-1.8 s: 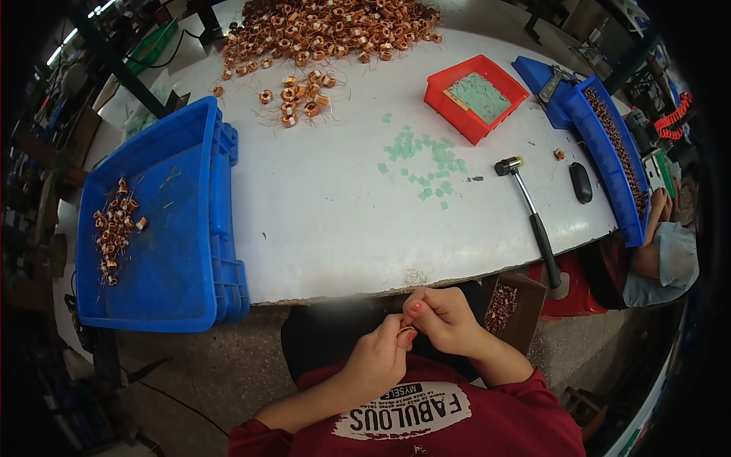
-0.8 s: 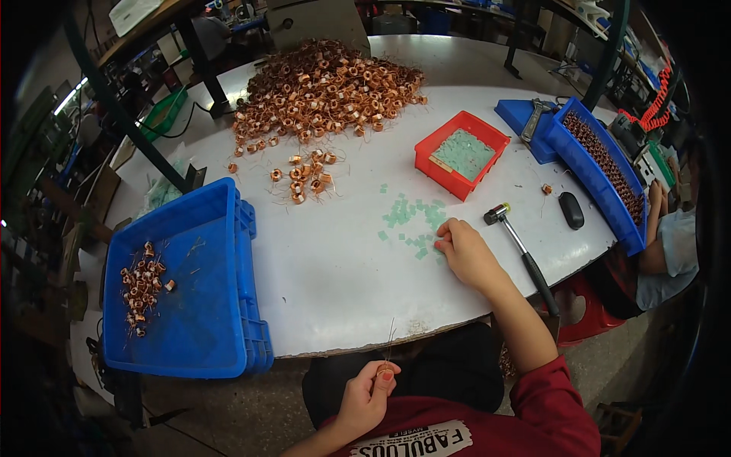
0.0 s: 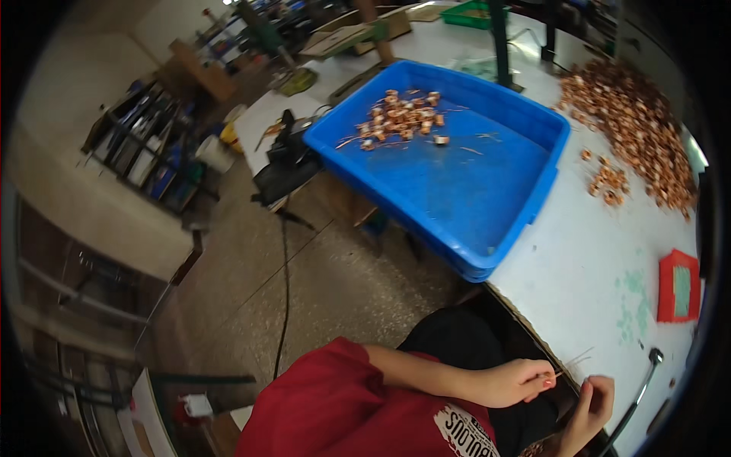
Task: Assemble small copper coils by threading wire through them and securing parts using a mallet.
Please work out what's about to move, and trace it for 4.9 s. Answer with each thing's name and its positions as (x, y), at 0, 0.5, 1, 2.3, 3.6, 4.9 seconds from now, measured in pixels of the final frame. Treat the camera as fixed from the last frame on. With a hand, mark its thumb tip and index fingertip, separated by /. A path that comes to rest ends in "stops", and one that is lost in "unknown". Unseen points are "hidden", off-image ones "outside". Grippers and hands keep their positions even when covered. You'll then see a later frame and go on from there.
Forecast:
small copper coil with wire leads: (546, 377) (545, 370) (540, 384) (546, 380) (550, 358) (560, 349)
black-handled mallet: (635, 401) (635, 401) (635, 401) (635, 401) (641, 405) (586, 416)
small pale green spacer: (589, 365) (548, 394) (548, 392) hidden hidden hidden
left hand: (545, 380)/(548, 384) (536, 384)/(554, 376) (535, 390)/(547, 392) (538, 389)/(543, 389) (552, 364)/(556, 374) (554, 355)/(559, 358)
right hand: (587, 387)/(587, 387) (545, 402)/(553, 396) (546, 402)/(555, 391) (547, 396)/(553, 383) (623, 415)/(631, 401) (581, 406)/(579, 424)

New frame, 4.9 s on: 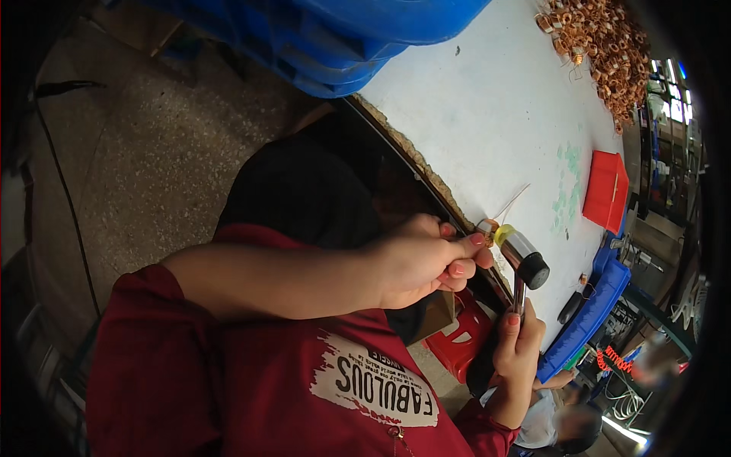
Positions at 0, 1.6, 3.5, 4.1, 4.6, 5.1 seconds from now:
small copper coil with wire leads: (487, 232) hidden (536, 259) (629, 253) hidden hidden
black-handled mallet: (514, 318) (529, 328) (512, 305) (506, 283) (503, 285) (536, 307)
right hand: (512, 312)/(503, 322) (537, 335)/(516, 329) (502, 307)/(485, 310) (494, 286)/(481, 286) (496, 292)/(484, 282) (527, 310)/(520, 312)

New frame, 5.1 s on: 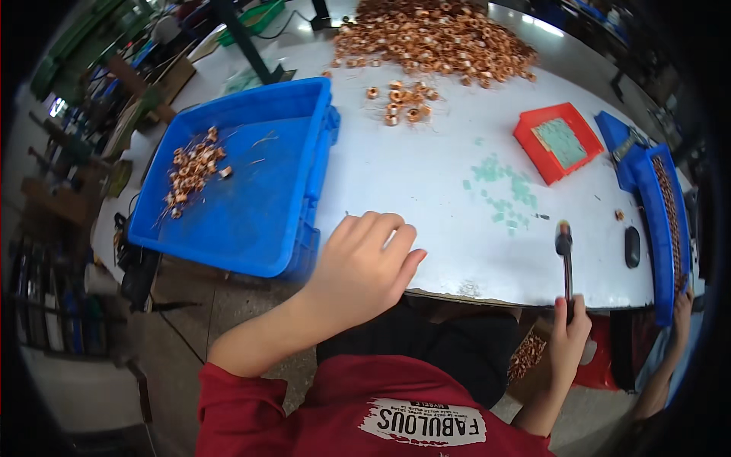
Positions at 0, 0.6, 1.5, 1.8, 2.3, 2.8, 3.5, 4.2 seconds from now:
small copper coil with wire leads: hidden hidden hidden hidden (411, 66) (384, 23) (483, 245) (470, 312)
black-handled mallet: (569, 292) (588, 270) stops
left hand: (410, 251)/(409, 235) (455, 125)/(452, 120) (409, 79)/(409, 81) (393, 66)/(389, 71) (408, 50)/(402, 46) (416, 23)/(398, 13) (474, 255)/(485, 200) (442, 301)/(436, 261)
right hand: (560, 303)/(560, 308) (584, 275)/(592, 279) stops

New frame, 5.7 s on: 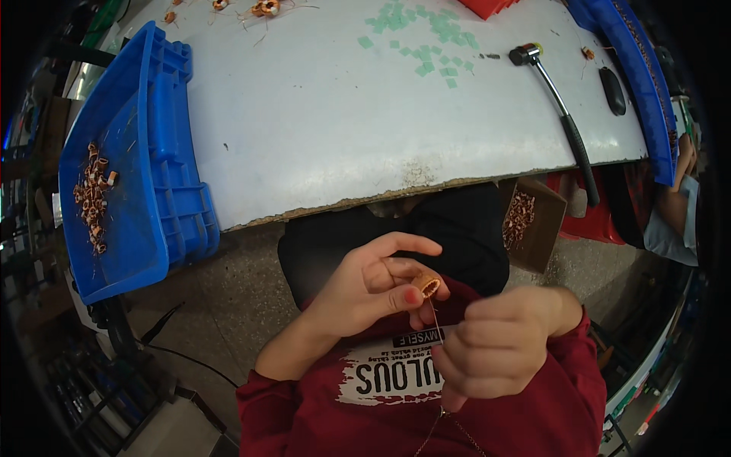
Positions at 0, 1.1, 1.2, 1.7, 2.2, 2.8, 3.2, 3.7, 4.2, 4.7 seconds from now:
small copper coil with wire leads: (426, 284) (378, 262) (368, 260) (369, 251) (414, 288) (410, 307) (409, 298) (377, 273) (359, 245) (352, 235)
left hand: (415, 286)/(428, 258) (377, 284)/(389, 236) (370, 282)/(373, 233) (365, 264)/(370, 219) (421, 301)/(362, 203) (414, 315)/(372, 216) (413, 305)/(406, 238) (400, 289)/(382, 219) (363, 247)/(363, 198) (359, 237)/(345, 191)
right hand: (434, 381)/(448, 359) (416, 273)/(409, 286) (415, 284)/(410, 279) (407, 277)/(404, 264) (435, 216)/(407, 244) (413, 233)/(431, 285) (453, 236)/(450, 288) (434, 236)/(419, 235) (379, 294)/(371, 282) (393, 275)/(383, 267)

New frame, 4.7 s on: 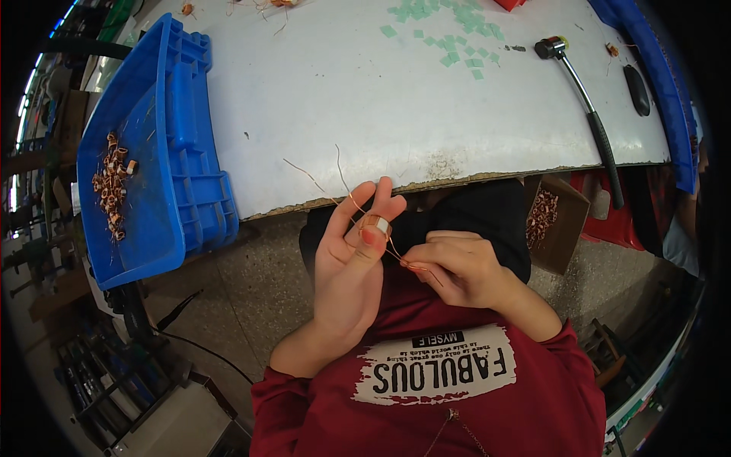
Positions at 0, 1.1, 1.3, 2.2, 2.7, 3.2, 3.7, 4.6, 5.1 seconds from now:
small copper coil with wire leads: (376, 227) (459, 260) (455, 271) (412, 238) (413, 229) (417, 240) (420, 237) (428, 237) (429, 238)
small pale green spacer: hidden hidden hidden hidden (479, 220) (430, 241) hidden hidden hidden
left hand: (384, 230)/(371, 182) (460, 273)/(463, 261) (454, 290)/(459, 282) (417, 244)/(430, 245) (410, 248)/(430, 231) (413, 259)/(427, 265) (418, 256)/(436, 250) (423, 264)/(432, 250) (425, 268)/(431, 253)
right hand: (416, 270)/(406, 261) (472, 236)/(472, 260) (542, 177)/(528, 210) (515, 71)/(517, 67) (493, 232)/(494, 232) (451, 254)/(438, 242) (444, 251)/(426, 246) (452, 250)/(432, 242) (449, 245)/(433, 246)

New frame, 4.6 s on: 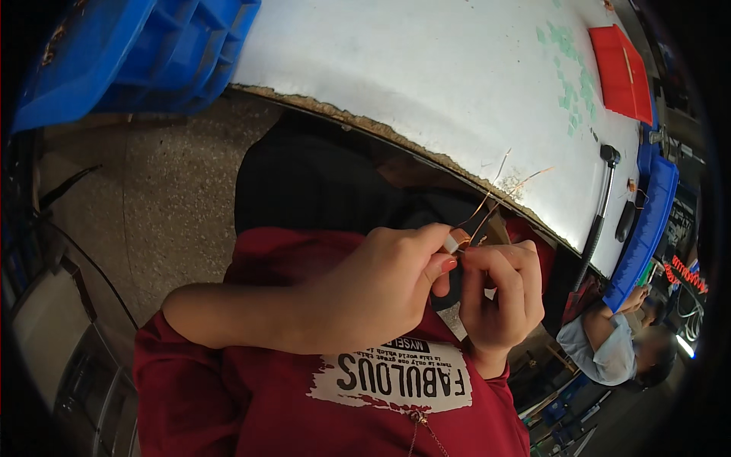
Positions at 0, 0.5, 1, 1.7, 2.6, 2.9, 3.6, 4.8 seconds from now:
small copper coil with wire leads: (457, 241) (458, 243) (460, 226) (433, 212) (469, 168) (478, 163) (482, 163) (476, 210)
black-handled mallet: (598, 215) (598, 215) (598, 215) (599, 228) (540, 260) (555, 243) (560, 240) (591, 231)
left hand: (436, 267)/(453, 257) (434, 272)/(454, 260) (453, 260)/(466, 240) (444, 227)/(445, 233) (446, 183)/(468, 189) (460, 175)/(479, 183) (469, 172)/(484, 182) (472, 237)/(463, 222)
right hand: (464, 263)/(468, 252) (466, 258)/(467, 257) (467, 253)/(474, 239) (593, 241)/(598, 239) (524, 265)/(526, 264) (540, 248)/(541, 250) (552, 246)/(551, 246) (583, 241)/(563, 247)

